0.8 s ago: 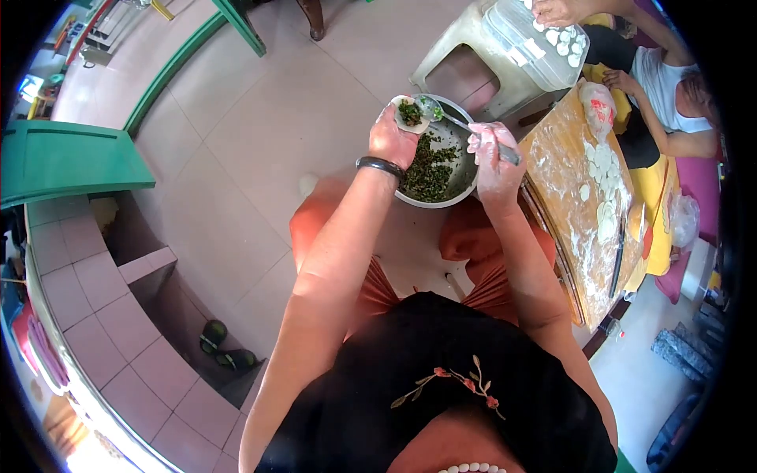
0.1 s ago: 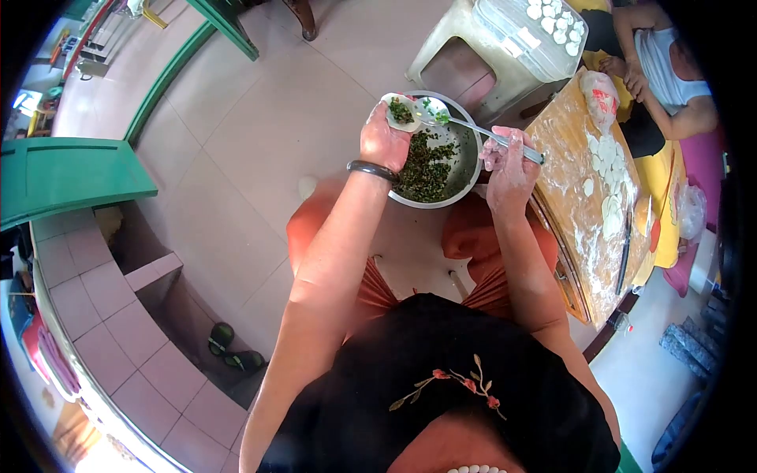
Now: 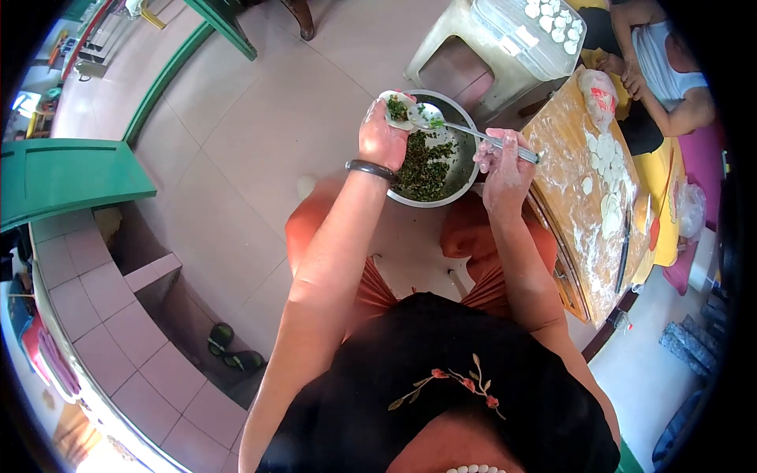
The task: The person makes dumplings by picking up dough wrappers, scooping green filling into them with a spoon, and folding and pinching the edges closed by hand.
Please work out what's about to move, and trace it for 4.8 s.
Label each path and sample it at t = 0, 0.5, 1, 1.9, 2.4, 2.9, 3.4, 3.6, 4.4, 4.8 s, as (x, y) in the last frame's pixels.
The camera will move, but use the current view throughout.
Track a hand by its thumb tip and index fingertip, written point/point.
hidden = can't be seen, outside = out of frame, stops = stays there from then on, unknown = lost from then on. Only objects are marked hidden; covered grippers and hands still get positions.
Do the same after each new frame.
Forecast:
metal spoon: (475, 132) (467, 128) (466, 128) (456, 124) (453, 124) (457, 114) (443, 131) (455, 121) (464, 114) (478, 111)
dumpling wrapper with green filling: (399, 110) (406, 112) (403, 112) (393, 111) (400, 114) (379, 105) (408, 104) (418, 103) (426, 111) (436, 111)
left hand: (381, 100)/(398, 93) (393, 101)/(408, 95) (384, 100)/(400, 91) (376, 98)/(391, 92) (381, 99)/(395, 94) (355, 96)/(374, 86) (384, 88)/(413, 87) (402, 90)/(428, 91) (435, 108)/(422, 92) (456, 121)/(443, 83)
right hand: (512, 133)/(491, 132) (499, 123)/(478, 125) (507, 132)/(486, 127) (496, 126)/(476, 124) (484, 121)/(468, 121) (485, 98)/(471, 104) (425, 124)/(427, 114) (432, 113)/(435, 107) (442, 108)/(438, 101) (452, 102)/(449, 104)

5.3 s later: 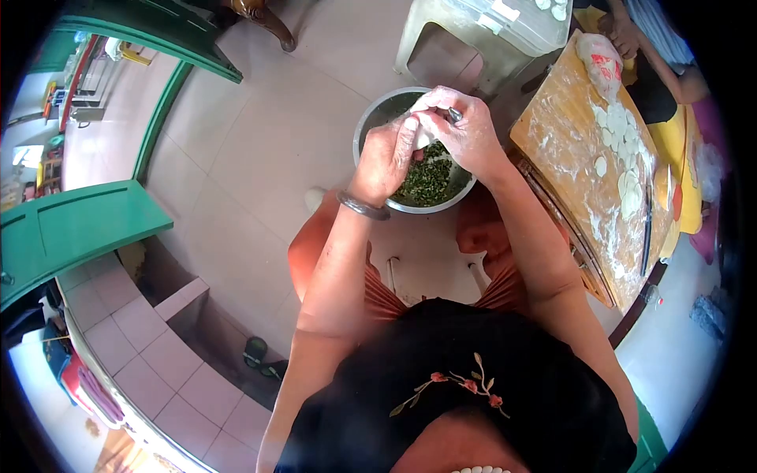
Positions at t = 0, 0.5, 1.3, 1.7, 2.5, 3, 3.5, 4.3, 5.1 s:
metal spoon: (451, 117) (453, 119) (451, 118) (455, 114) hidden hidden (452, 114) (466, 115) hidden
dumpling wrapper with green filling: (421, 134) (404, 114) (411, 121) (411, 122) (414, 135) (415, 147) (401, 129) (423, 118) (538, 106)
left hand: (413, 121)/(425, 119) (381, 112)/(385, 84) (393, 113)/(403, 88) (372, 104)/(412, 93) (401, 117)/(425, 125) (399, 121)/(431, 131) (356, 99)/(391, 83) (395, 102)/(429, 120) (546, 108)/(538, 94)
right hand: (426, 112)/(420, 108) (419, 114)/(416, 109) (419, 114)/(413, 104) (423, 104)/(421, 91) (418, 118)/(390, 103) (417, 122)/(386, 102) (422, 106)/(410, 104) (444, 97)/(428, 93) (473, 114)/(463, 111)

